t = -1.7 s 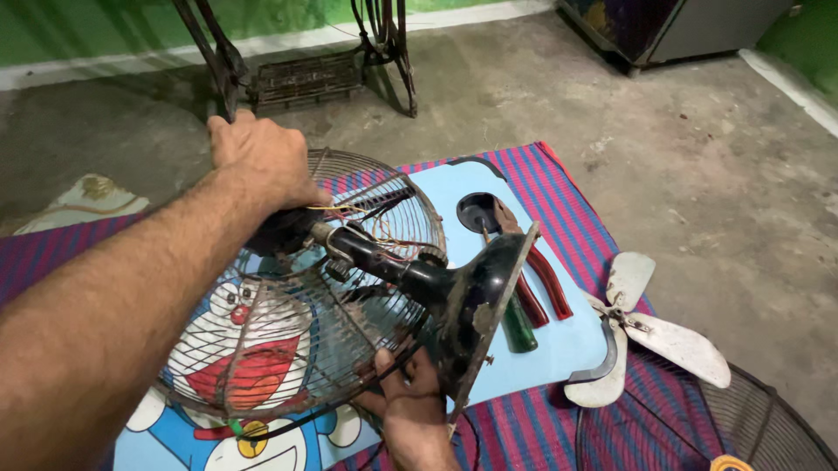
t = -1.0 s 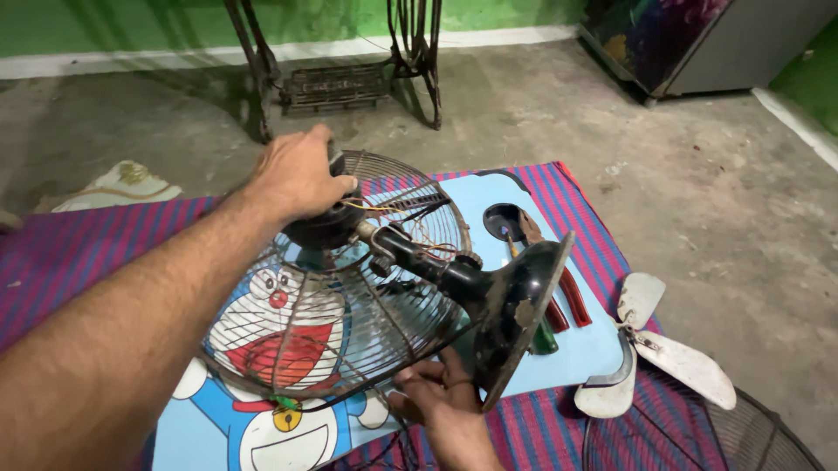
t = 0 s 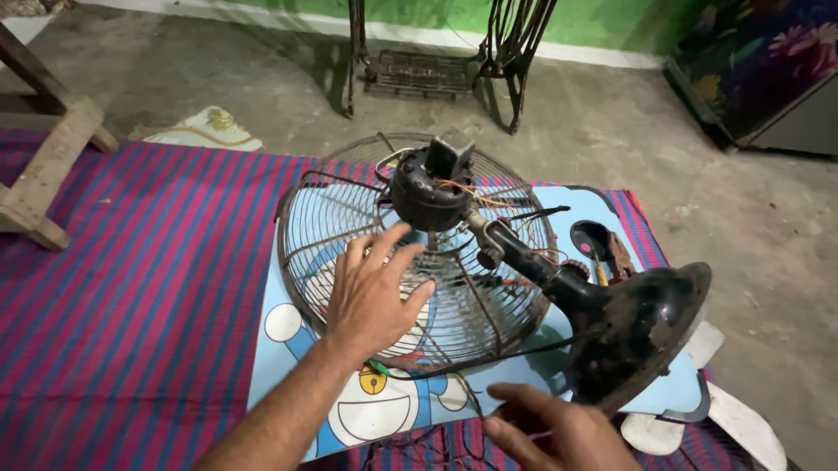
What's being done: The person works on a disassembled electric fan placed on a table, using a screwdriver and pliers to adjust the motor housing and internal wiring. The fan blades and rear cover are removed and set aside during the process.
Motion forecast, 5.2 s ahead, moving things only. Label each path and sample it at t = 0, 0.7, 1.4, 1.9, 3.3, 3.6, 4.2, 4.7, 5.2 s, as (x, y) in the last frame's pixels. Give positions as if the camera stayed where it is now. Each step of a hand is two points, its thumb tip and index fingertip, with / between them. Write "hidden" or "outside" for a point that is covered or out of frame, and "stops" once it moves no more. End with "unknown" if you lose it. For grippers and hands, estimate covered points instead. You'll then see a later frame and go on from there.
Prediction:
black table fan with wire guard: (432, 203) (429, 200) (435, 194) (430, 192) (446, 190) (446, 195) (449, 221) (450, 230) (444, 236)
left hand: (430, 289)/(417, 249) (439, 248)/(423, 245) (428, 239)/(414, 219) (381, 196)/(374, 142) (384, 170)/(382, 185) (382, 183)/(383, 193) (398, 245)/(395, 244) (415, 256)/(411, 259) (409, 268)/(407, 271)
right hand: (488, 424)/(495, 388) (447, 356)/(452, 318) (454, 313)/(467, 256) (510, 296)/(525, 241) (558, 248)/(561, 214) (563, 229)/(567, 188) (549, 187)/(530, 161) (532, 191)/(500, 154) (523, 197)/(493, 167)

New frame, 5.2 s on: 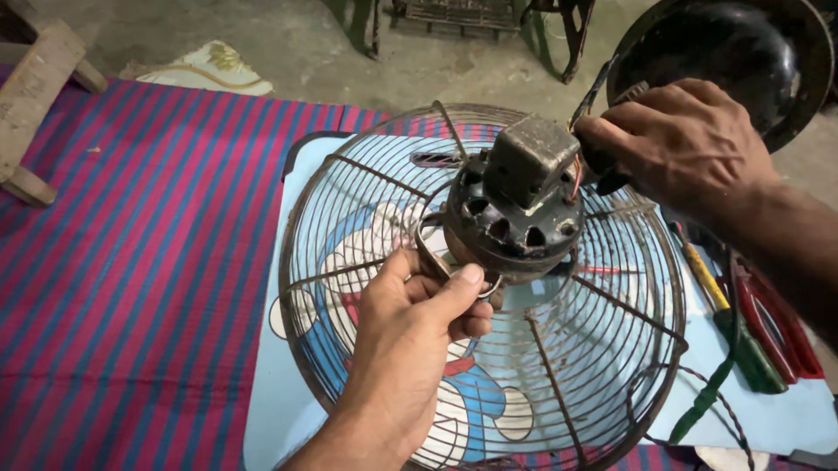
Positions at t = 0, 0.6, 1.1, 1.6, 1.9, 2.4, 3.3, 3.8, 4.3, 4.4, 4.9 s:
black table fan with wire guard: (516, 220) (516, 225) (514, 220) (501, 229) (507, 232) (512, 230) (526, 245) (531, 241) (531, 237) (533, 236) (539, 235)
left hand: (474, 271)/(468, 272) (479, 276)/(467, 270) (480, 282)/(455, 268) (491, 309)/(438, 273) (496, 314)/(450, 274) (501, 310)/(461, 272) (550, 330)/(500, 309) (564, 326)/(509, 298) (556, 331)/(505, 310) (557, 330)/(514, 310) (526, 305)/(519, 311)
right hand: (621, 165)/(584, 122) (629, 159)/(585, 122) (634, 158)/(599, 123) (573, 268)/(577, 234) (569, 263)/(572, 242) (574, 259)/(578, 238) (604, 253)/(583, 223) (595, 243)/(581, 216) (605, 242)/(599, 216) (625, 259)/(613, 229) (795, 283)/(803, 265)

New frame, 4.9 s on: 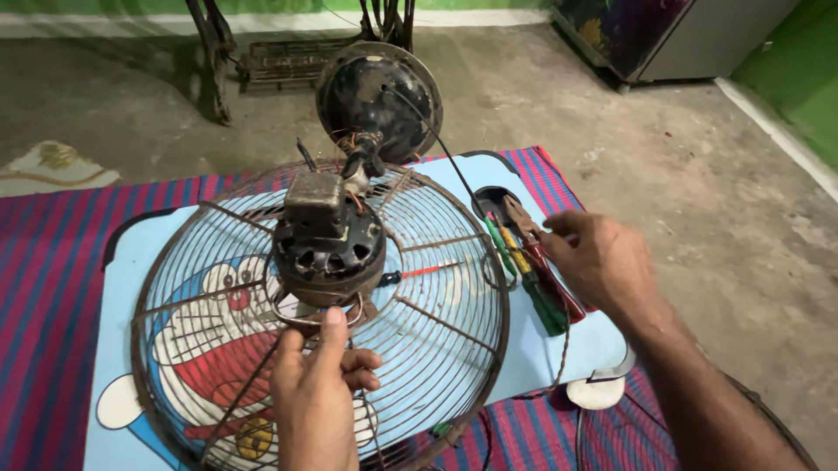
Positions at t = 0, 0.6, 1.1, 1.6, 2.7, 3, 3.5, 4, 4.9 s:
yellow screwdriver with green handle: (526, 272) (526, 272) (527, 281) (533, 296) (445, 347) (442, 359) (435, 369) (430, 378) (426, 383)
left hand: (333, 311)/(339, 318) (336, 311)/(342, 312) (332, 308)/(343, 312) (331, 319)/(338, 319) (367, 303)/(327, 185) (358, 250)/(339, 182) (353, 273)/(343, 176) stops
right hand: (543, 234)/(551, 219) (528, 292)/(548, 285) (523, 304)/(552, 292) (534, 313)/(552, 283) (458, 373)/(457, 354) (449, 379)/(452, 361) (450, 398)/(449, 369) (445, 405)/(445, 379) (442, 404)/(428, 388)

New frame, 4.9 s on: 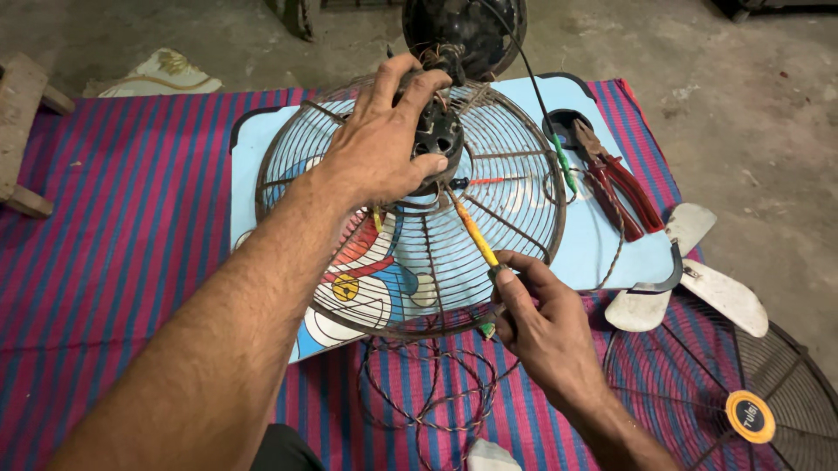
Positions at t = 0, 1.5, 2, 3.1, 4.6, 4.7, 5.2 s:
yellow screwdriver with green handle: (491, 259) (497, 246) (496, 238) (506, 259) (482, 249) (481, 249) (487, 255)
left hand: (438, 168)/(443, 79) (401, 159)/(446, 74) (395, 145)/(428, 62) (435, 216)/(435, 68) (422, 223)/(441, 72) stops
right hand: (503, 275)/(491, 268) (511, 263)/(495, 256) (501, 259)/(501, 244) (511, 278)/(511, 263) (486, 287)/(490, 245) (484, 289)/(492, 248) (491, 289)/(498, 250)

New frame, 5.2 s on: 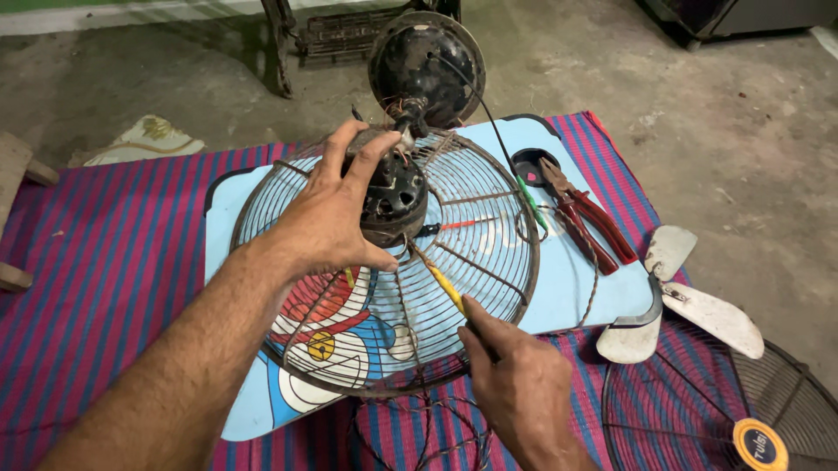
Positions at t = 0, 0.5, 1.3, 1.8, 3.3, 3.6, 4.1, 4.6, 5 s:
right hand: (465, 335)/(469, 294) (467, 324)/(472, 310) (473, 318)/(483, 303) (472, 321)/(478, 291) (473, 321)/(488, 297) (472, 323)/(479, 309) (472, 325)/(483, 300) (474, 318)/(489, 295) (475, 321)/(482, 299)

